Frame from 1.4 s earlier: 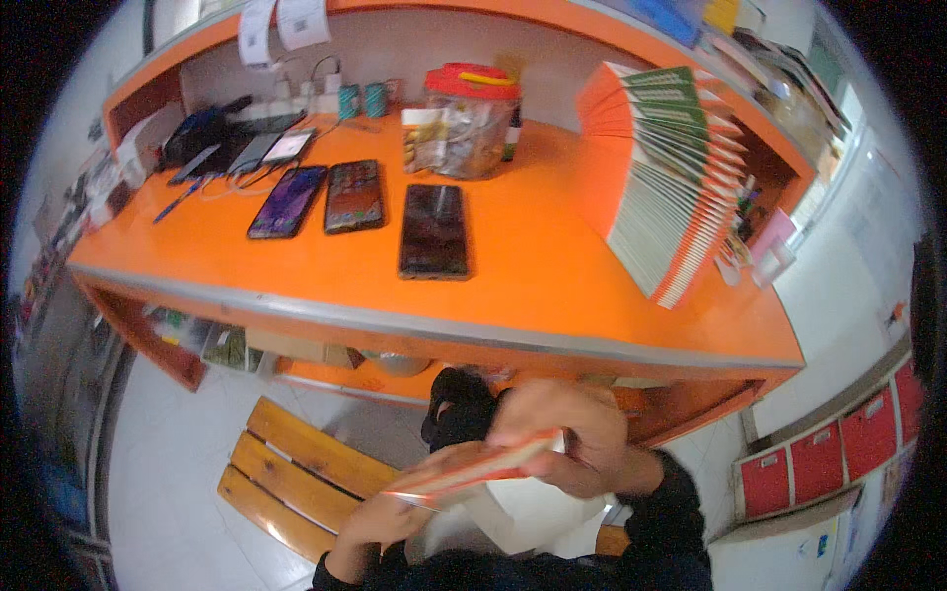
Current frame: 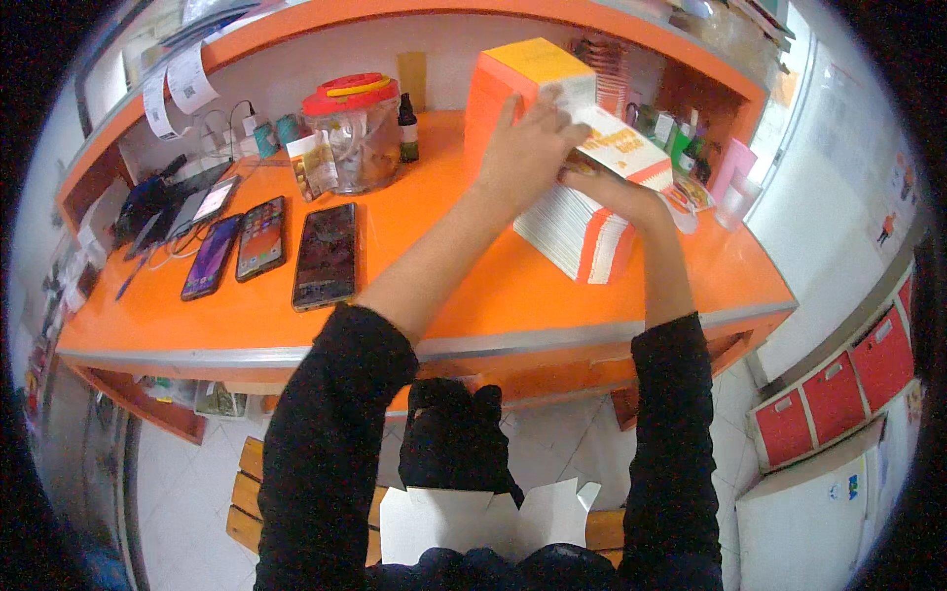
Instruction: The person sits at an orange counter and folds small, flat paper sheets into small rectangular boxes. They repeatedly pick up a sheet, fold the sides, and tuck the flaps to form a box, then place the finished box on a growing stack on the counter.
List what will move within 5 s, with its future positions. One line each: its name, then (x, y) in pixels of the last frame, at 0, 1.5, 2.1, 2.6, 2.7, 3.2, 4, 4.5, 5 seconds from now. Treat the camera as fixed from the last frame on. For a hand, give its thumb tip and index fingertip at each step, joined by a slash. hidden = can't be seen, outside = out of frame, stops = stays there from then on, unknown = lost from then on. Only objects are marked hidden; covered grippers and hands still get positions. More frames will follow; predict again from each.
folded orange, yellow and white paper box: (580, 111) (517, 99) (519, 91) (421, 58) stops
printed paper box sheet with white inside: (481, 520) (481, 520) (481, 520) (481, 520) (482, 531) (454, 540) (436, 521) (373, 492) (348, 440)
left hand: (556, 140)/(579, 124) (507, 500)/(521, 449) (480, 512)/(492, 482) (469, 515)/(467, 506) (471, 511)/(464, 501) (432, 519)/(441, 506) (370, 517)/(408, 475) (341, 551)/(375, 481) (322, 461)/(327, 440)
right hand: (568, 156)/(555, 140) (512, 97)/(514, 77) (537, 90)/(541, 79) (441, 301)/(432, 249) (441, 466)/(429, 415) (487, 542)/(476, 528) (506, 500)/(498, 497) (457, 433)/(447, 427) (393, 80)/(399, 16)

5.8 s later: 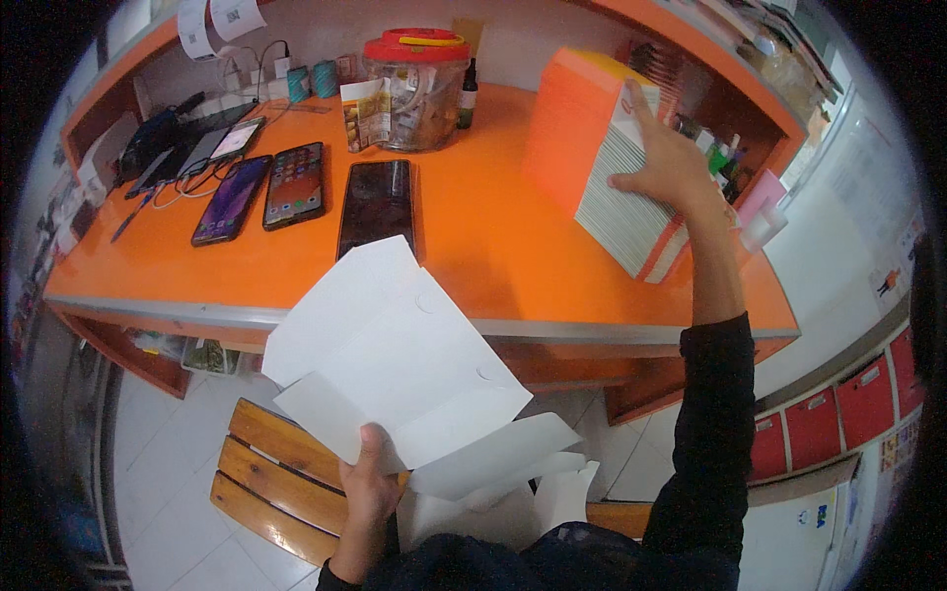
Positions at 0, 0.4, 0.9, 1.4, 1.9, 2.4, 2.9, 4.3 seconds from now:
folded orange, yellow and white paper box: (624, 84) (629, 73) (666, 97) (697, 120) (704, 114) stops
stack of nested orange and green paper boxes: (610, 174) (587, 87) (610, 236) (651, 162) (691, 184) stops
printed paper box sheet with white inside: (414, 392) (633, 318) (679, 190) (758, 234) (779, 137) (793, 95) (523, 434) (511, 441)
left hand: (362, 427)/(358, 406) (518, 254)/(550, 263) (609, 126)/(621, 143) (775, 187)/(749, 183) (753, 90)/(744, 113) outside (493, 429)/(461, 348) (481, 455)/(476, 435)
right hand: (614, 179)/(632, 83) (632, 183)/(664, 102) (727, 224)/(734, 195) (709, 245)/(698, 230) (772, 264)/(749, 231) (825, 234)/(819, 206) (570, 433)/(609, 340) (494, 456)/(517, 428)

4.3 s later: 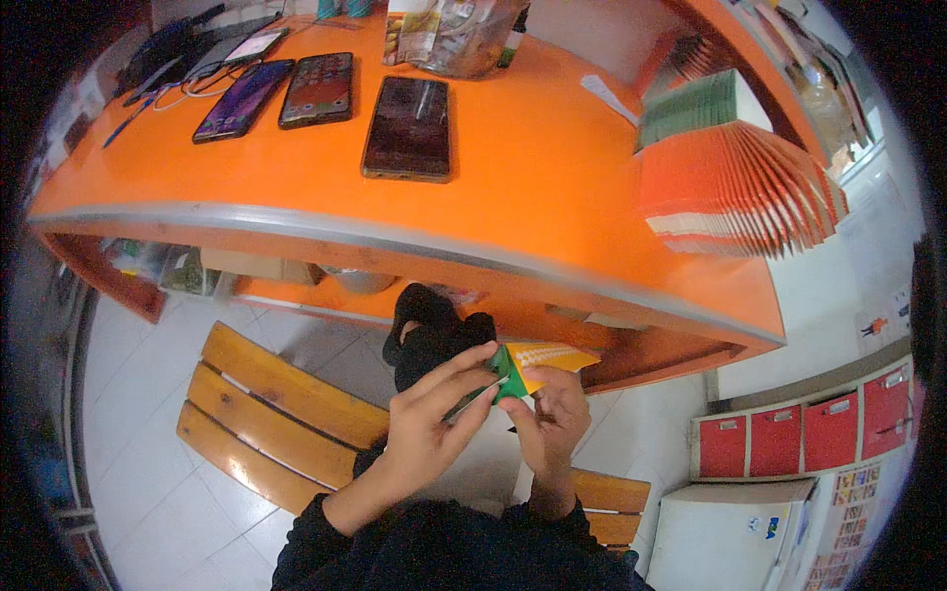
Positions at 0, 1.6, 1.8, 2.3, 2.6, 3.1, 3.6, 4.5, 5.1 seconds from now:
printed paper box sheet with white inside: (521, 387) (459, 408) (458, 416) (427, 384) (445, 415) (445, 412) (421, 400) (622, 397) (574, 441)
left hand: (492, 398)/(489, 376) (387, 350)/(390, 325) (391, 346)/(396, 323) (461, 369)/(426, 308) (451, 362)/(442, 333) (459, 385)/(445, 361) (456, 427)/(400, 387) (503, 443)/(533, 414) (513, 448)/(508, 411)
right hand: (500, 401)/(529, 374) (514, 413)/(592, 364) (485, 398)/(578, 334) (449, 402)/(452, 370) (476, 392)/(486, 369) (477, 384)/(484, 369) (441, 465)/(445, 448) (564, 449)/(578, 430) (516, 436)/(523, 422)

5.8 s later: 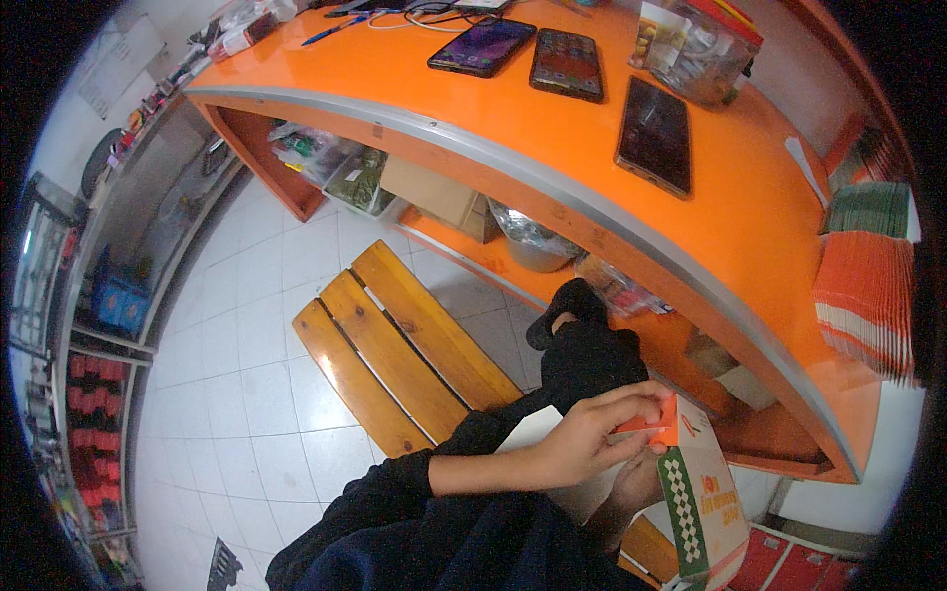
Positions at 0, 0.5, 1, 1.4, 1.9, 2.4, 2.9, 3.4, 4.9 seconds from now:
printed paper box sheet with white inside: (692, 473) (708, 474) (700, 423) (646, 370) (655, 336) (524, 324) (536, 369) (522, 330) (597, 340)
left hand: (647, 438)/(655, 422) (640, 472)/(652, 446) (647, 480)/(666, 415) (594, 357)/(595, 345) (580, 346)/(553, 337) (574, 337)/(576, 319) (576, 391)/(579, 376) (577, 376)/(577, 363) (453, 352)/(464, 329)
right hand: (662, 447)/(662, 419) (655, 446)/(671, 415) (647, 450)/(679, 420) (680, 442)/(733, 417) (656, 405)/(694, 380) (578, 385)/(589, 355) (616, 364)/(608, 342) (575, 380)/(582, 346) (613, 386)/(607, 354)

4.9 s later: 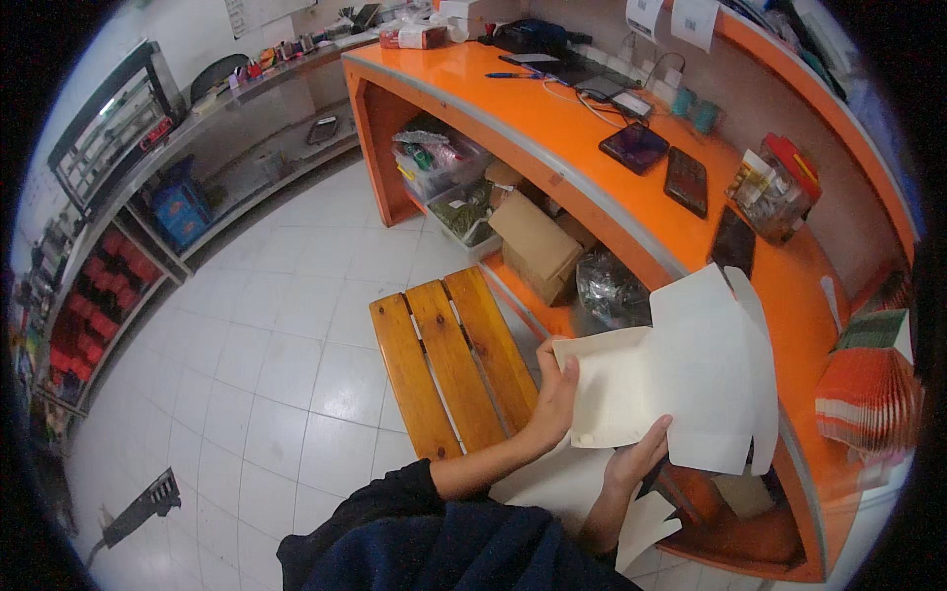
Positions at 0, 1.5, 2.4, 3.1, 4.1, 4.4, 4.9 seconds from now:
printed paper box sheet with white inside: (666, 377) (639, 397) (686, 414) (685, 398) (652, 410) (635, 414) (642, 410)
left hand: (569, 356)/(574, 345) (629, 389)/(643, 344) (665, 430)/(675, 402) (658, 415)/(657, 388) (659, 383)/(663, 334) (656, 385)/(668, 353) (652, 416)/(659, 407)
right hand: (668, 414)/(660, 399) (661, 408)/(713, 384) (686, 429)/(712, 411) (660, 422)/(685, 397) (670, 414)/(704, 369) (657, 409)/(689, 385) (677, 407)/(689, 398)

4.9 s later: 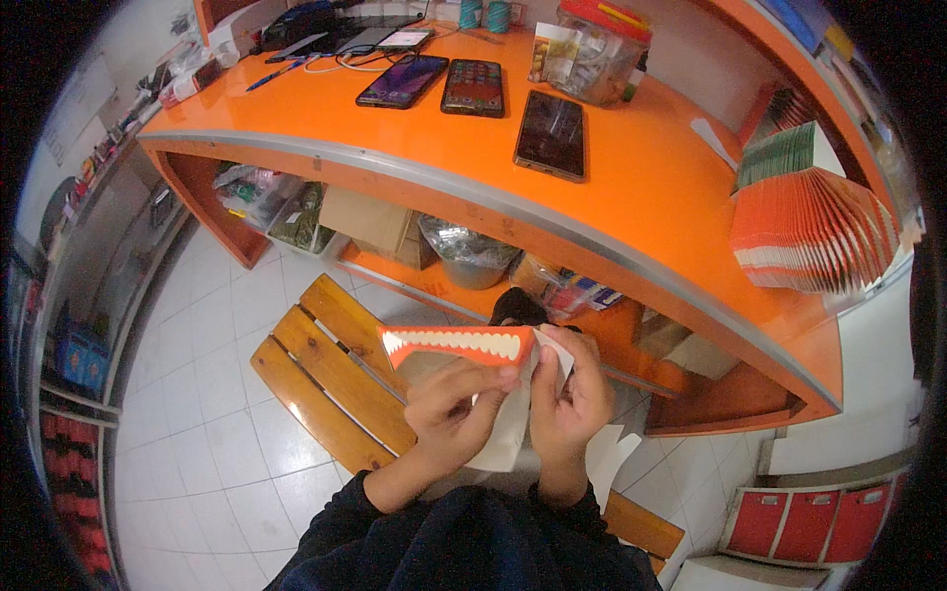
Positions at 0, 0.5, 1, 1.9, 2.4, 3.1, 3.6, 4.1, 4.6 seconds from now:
printed paper box sheet with white inside: (488, 377) (489, 365) (467, 360) (511, 414) (560, 438) (641, 376) (576, 407) (574, 428) hidden
left hand: (506, 378)/(505, 368) (507, 376)/(503, 371) (498, 379)/(478, 376) (495, 359)/(474, 309) (523, 397)/(511, 393) (529, 432)/(553, 361) (492, 367)/(507, 358) (516, 369)/(529, 362) (450, 274)/(509, 289)
right hand: (538, 351)/(547, 336) (541, 364)/(564, 340) (503, 412)/(513, 381) (553, 381)/(576, 381) (569, 417)/(591, 388) (760, 333)/(763, 318) (624, 450)/(647, 365) (575, 458)/(530, 415) unknown

